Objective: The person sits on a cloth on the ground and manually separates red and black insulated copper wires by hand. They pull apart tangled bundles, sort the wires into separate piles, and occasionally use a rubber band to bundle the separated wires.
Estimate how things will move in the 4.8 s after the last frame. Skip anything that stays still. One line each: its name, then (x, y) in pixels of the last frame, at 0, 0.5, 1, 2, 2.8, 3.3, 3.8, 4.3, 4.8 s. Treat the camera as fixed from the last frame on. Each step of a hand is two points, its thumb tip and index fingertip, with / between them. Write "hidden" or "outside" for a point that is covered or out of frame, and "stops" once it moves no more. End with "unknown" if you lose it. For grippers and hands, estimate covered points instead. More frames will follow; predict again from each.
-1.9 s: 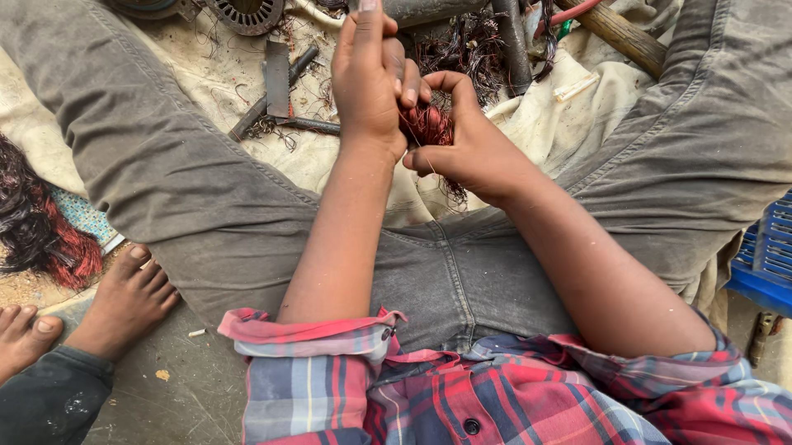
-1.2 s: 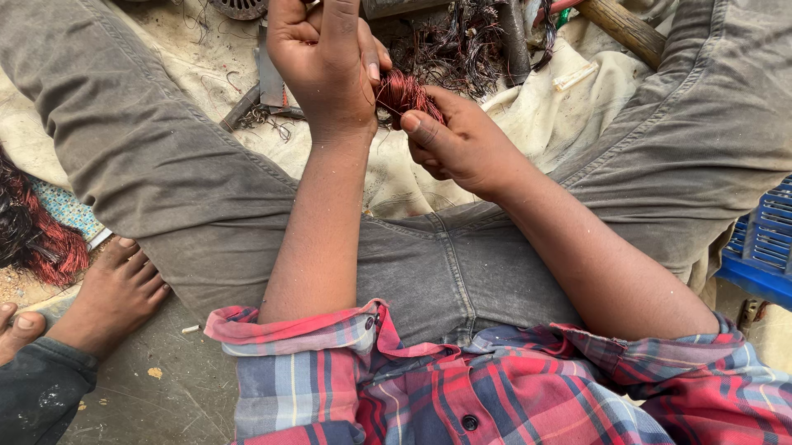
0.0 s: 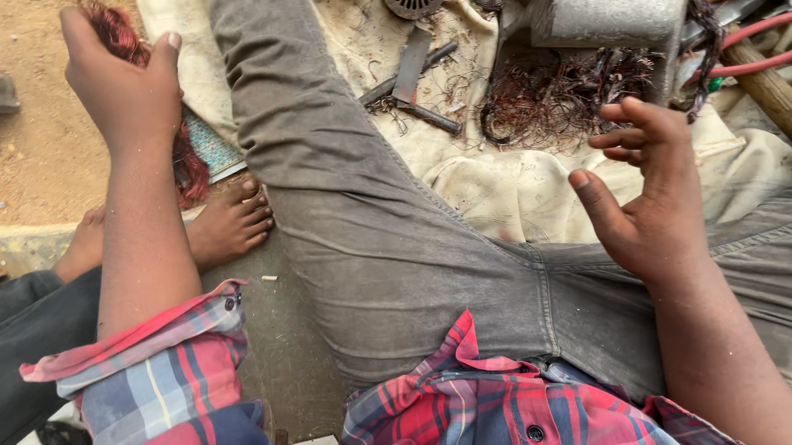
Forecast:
red copper wire bundle: (121, 37) (197, 74) (215, 86) (267, 125) stops
dark tangled wire bundle: (600, 84) (600, 84) (600, 84) (603, 103) (582, 101) (575, 108) (613, 120) (656, 112) (686, 106)
left hand: (173, 42)/(107, 2) (225, 94)/(159, 31) (254, 3)/outside (526, 140)/(534, 103) (527, 129)/(512, 80) (524, 103)/(515, 74) (565, 139)/(590, 93) (598, 110)/(584, 102) (516, 66)/(511, 37)
right hand: (579, 177)/(631, 111) (648, 145)/(705, 94) (694, 117)/(670, 102) (615, 115)/(600, 58) (585, 94)/(576, 75) (581, 99)/(571, 64) (594, 137)/(593, 115) (613, 113)/(611, 86) (651, 107)/(655, 73)

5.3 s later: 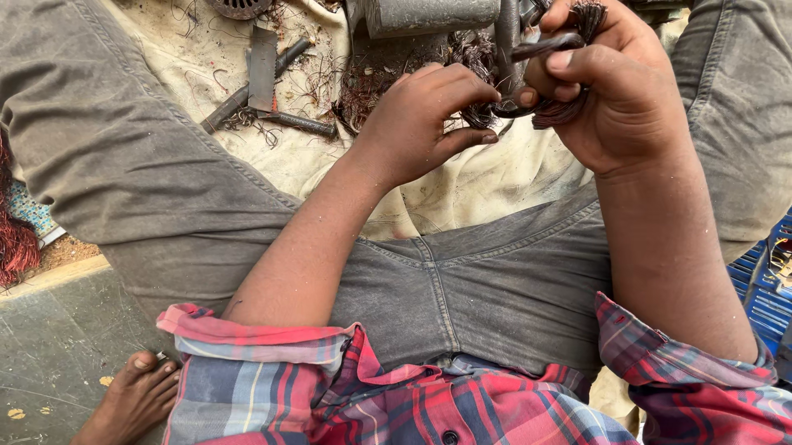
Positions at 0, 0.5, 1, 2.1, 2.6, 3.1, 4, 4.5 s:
dark tangled wire bundle: (544, 80) (558, 86) (532, 106) (490, 67) (442, 88) (442, 95) (611, 80) (602, 44)
left hand: (499, 146)/(496, 98) (503, 116)/(520, 87) (500, 153)/(448, 128) (436, 43)/(401, 93) (403, 31)/(384, 99) (431, 53)/(408, 109) (423, 92)/(434, 88) (393, 126)/(384, 94)
right hand: (559, 58)/(555, 35) (558, 36)/(579, 37) (564, 50)/(596, 34) (521, 24)/(516, 37) (474, 107)/(462, 91) (459, 102)/(461, 94) (657, 21)/(614, 51) (588, 36)/(576, 39)

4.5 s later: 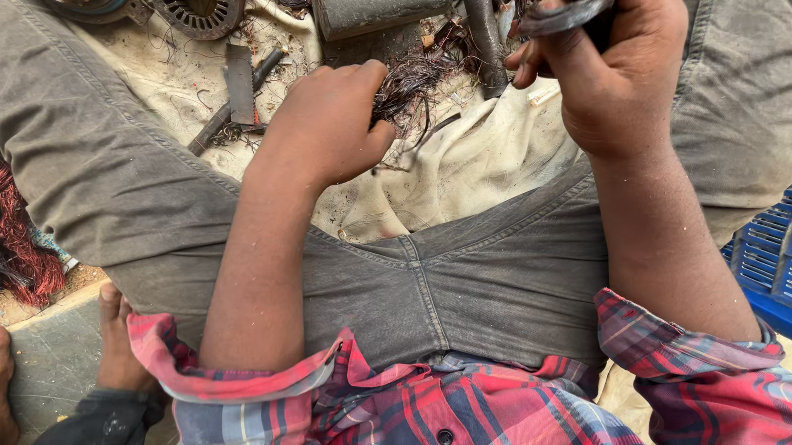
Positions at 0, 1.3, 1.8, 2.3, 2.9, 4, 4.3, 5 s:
dark tangled wire bundle: (572, 19) (468, 86) (285, 33) (299, 40) (324, 46) (401, 62) (412, 101) (419, 127)
left hand: (380, 126)/(368, 95) (400, 97)/(371, 38) (294, 23)/(290, 24) (313, 43)/(322, 43) (345, 46)/(349, 41) (386, 92)/(383, 52) (419, 83)/(434, 84) (386, 64)/(433, 116)
right hand: (553, 12)/(546, 16) (418, 112)/(470, 103) (445, 110)/(495, 95) outside outside (439, 139)/(436, 125) (418, 146)/(405, 140) (443, 125)/(436, 98)

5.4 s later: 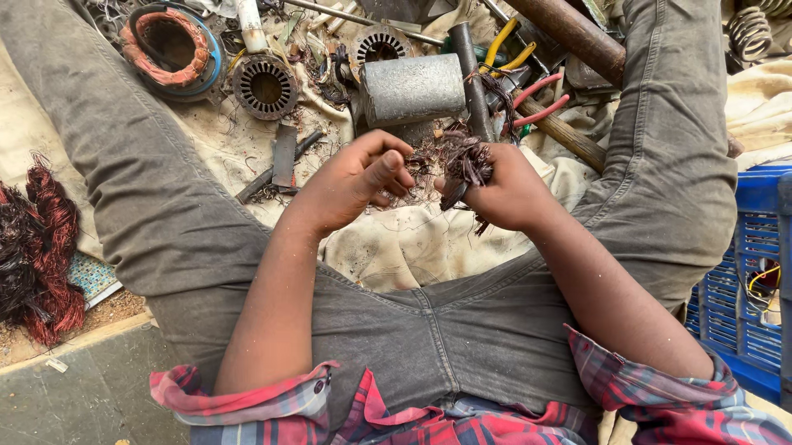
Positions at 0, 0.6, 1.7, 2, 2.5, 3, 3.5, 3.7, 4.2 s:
dark tangled wire bundle: (468, 173) (492, 167) (454, 185) (477, 236) (491, 238) (504, 270) (488, 309) (475, 309) (477, 307)
left hand: (399, 153)/(410, 154) (526, 331)/(521, 326) (438, 265)/(473, 259) (443, 228)/(494, 231) (480, 199)/(504, 193) (476, 227)/(505, 244) (468, 270)/(488, 262) (472, 290)/(498, 302) (457, 245)/(440, 251)
right hand: (443, 188)/(447, 174) (456, 158)/(452, 162) (425, 212)/(408, 196) (434, 205)/(415, 197) (445, 179)/(445, 212) (462, 235)/(470, 267) (459, 290)/(470, 326) (461, 324)/(455, 340) (439, 295)/(440, 309)

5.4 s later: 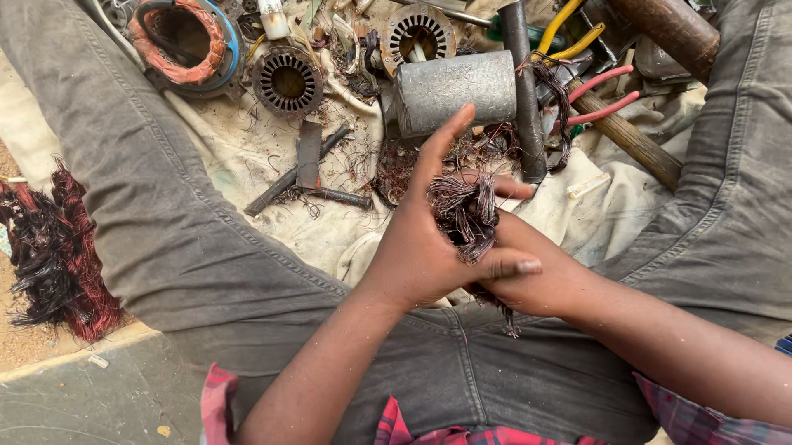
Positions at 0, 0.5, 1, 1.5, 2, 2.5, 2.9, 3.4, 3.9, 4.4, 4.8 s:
dark tangled wire bundle: (468, 222) (448, 216) (445, 200) (443, 187) (447, 233) (448, 204) (449, 179) (430, 178) (408, 183) (407, 187) (411, 180)
small dark wire strand bundle: (559, 106) (559, 106) (559, 106) (559, 106) (559, 106) (559, 106) (559, 106) (559, 106) (559, 106) (562, 93) (595, 59)
left hand: (529, 275)/(465, 120) (501, 208)/(480, 138) (503, 209)/(473, 128) (506, 245)/(422, 89) (490, 193)/(465, 164) (463, 135)/(440, 155) (476, 138)/(443, 113) (495, 226)/(451, 117) (392, 131)/(382, 114) (417, 121)/(401, 133) (417, 112)/(409, 115)
right hand: (452, 271)/(433, 241) (465, 249)/(449, 238) (452, 261)/(438, 200) (455, 247)/(463, 245) (448, 256)/(441, 252) (452, 242)/(443, 229) (451, 216)/(446, 208) (442, 240)/(432, 220) (498, 193)/(472, 149) (559, 128)/(576, 100) (599, 94)/(610, 68)

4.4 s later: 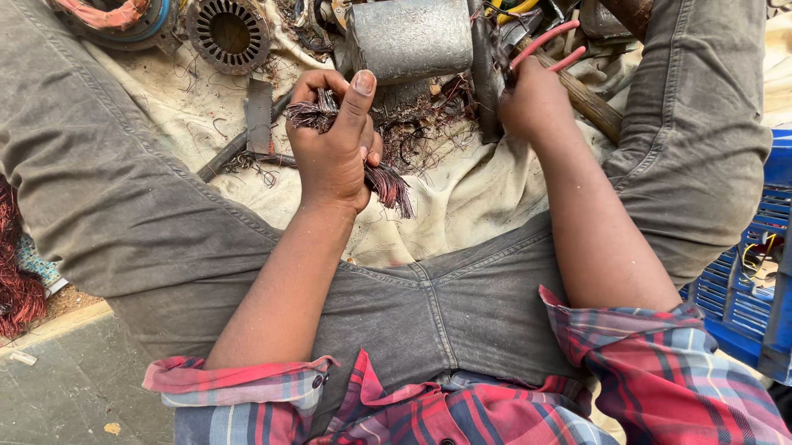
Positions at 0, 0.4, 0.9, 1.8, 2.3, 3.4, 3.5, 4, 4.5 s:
dark tangled wire bundle: (356, 151) (361, 145) (354, 137) (365, 152) (354, 157) (377, 125) (376, 136) (388, 119) (352, 141)
small dark wire strand bundle: (506, 62) (532, 19) (401, 127) hidden hidden hidden hidden hidden hidden
left hand: (362, 80)/(347, 95) (361, 70)/(355, 77) (371, 104)/(337, 61) (365, 111)/(362, 77) (348, 93)/(341, 104) (414, 152)/(354, 69) (427, 154)/(394, 85) (425, 158)/(364, 61) (365, 94)/(361, 93)
right hand: (506, 97)/(520, 70) (538, 55)/(547, 30) (441, 142)/(433, 155) (405, 143)/(423, 145) (403, 209)/(385, 126) (397, 189)/(396, 181) (395, 193)/(400, 182) (403, 182)/(406, 177) (472, 132)/(490, 118)

